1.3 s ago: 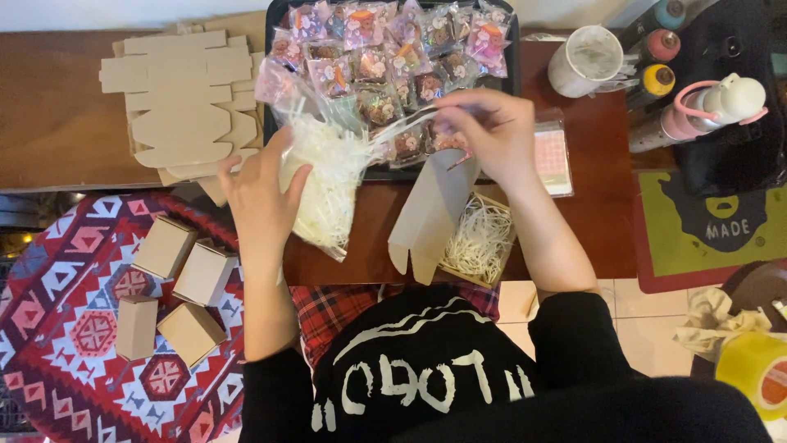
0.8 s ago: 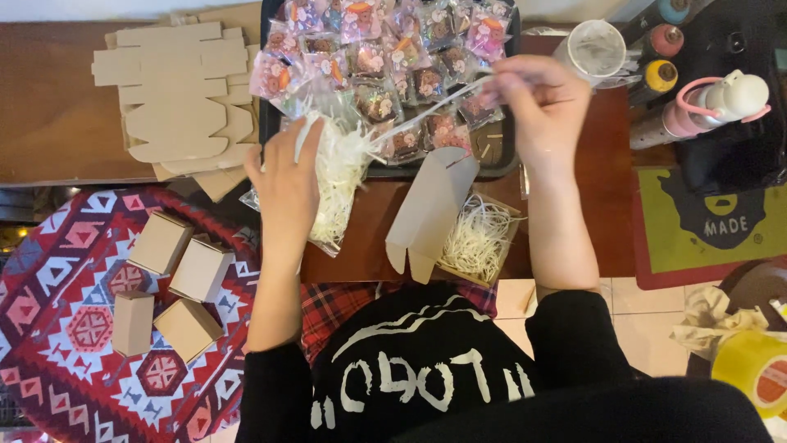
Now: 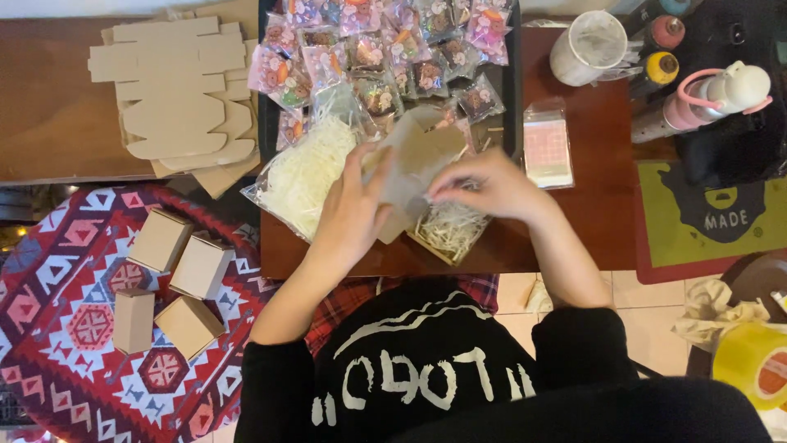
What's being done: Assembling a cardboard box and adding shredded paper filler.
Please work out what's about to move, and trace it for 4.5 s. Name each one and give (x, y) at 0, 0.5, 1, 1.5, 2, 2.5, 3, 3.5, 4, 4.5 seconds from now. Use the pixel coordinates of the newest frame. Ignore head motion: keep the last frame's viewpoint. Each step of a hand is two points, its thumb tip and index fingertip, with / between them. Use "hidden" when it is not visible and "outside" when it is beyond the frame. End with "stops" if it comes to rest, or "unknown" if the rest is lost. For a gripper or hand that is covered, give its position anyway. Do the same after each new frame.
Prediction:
open brown cardboard box: (433, 197) (422, 177) (427, 189) (416, 189) (414, 182) (411, 182) (412, 175) (413, 175) (403, 184) (401, 183)
left hand: (386, 214)/(388, 150) (438, 227)/(429, 195) (408, 220)/(421, 199) (414, 224)/(419, 212) (410, 227)/(425, 203) (411, 240)/(424, 207) (415, 235)/(420, 201) (413, 235)/(411, 225) (418, 232)/(413, 225) (418, 227)/(416, 216)
right hand: (439, 195)/(435, 192) (440, 238)/(438, 225) (515, 151)/(516, 129) (489, 195)/(473, 193) (444, 204)/(446, 195) (475, 196)/(461, 196) (446, 219)/(451, 214) (440, 216)/(443, 210) (430, 223)/(440, 222) (438, 232)/(436, 227)

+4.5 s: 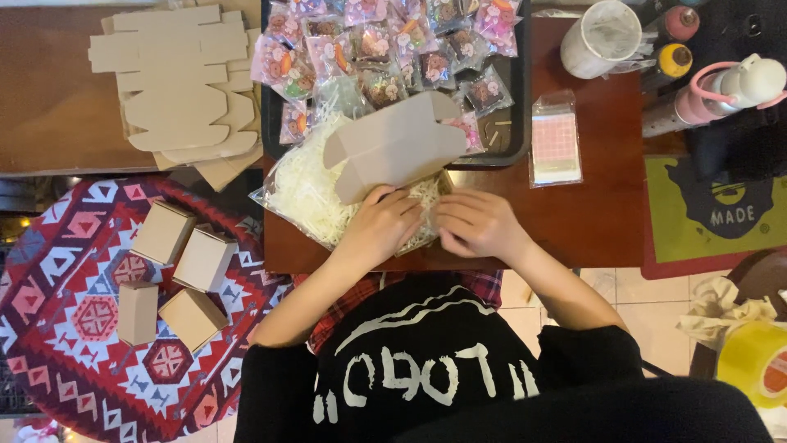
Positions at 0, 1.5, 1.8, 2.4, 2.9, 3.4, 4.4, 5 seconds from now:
open brown cardboard box: (403, 176) (401, 179) (401, 179) (411, 217) (409, 201) (409, 211) (406, 167) (409, 161)
clear bag of shredded paper: (309, 181) (315, 176) (319, 175) (405, 111) (594, 117) (617, 122) (593, 115) (593, 115)
left hand: (420, 221)/(418, 210) (332, 188)/(299, 164) (330, 181)/(305, 151) (353, 92)/(357, 72) (591, 73)/(587, 69) (553, 134)/(578, 113) (424, 252)/(409, 201) (404, 224)/(409, 205)
right hand: (440, 226)/(439, 221) (430, 215)/(427, 203) (424, 220)/(421, 211) (411, 219)/(413, 201) (411, 224)/(425, 214) (410, 220)/(420, 208) (427, 222)/(422, 200) (439, 206)/(435, 192)

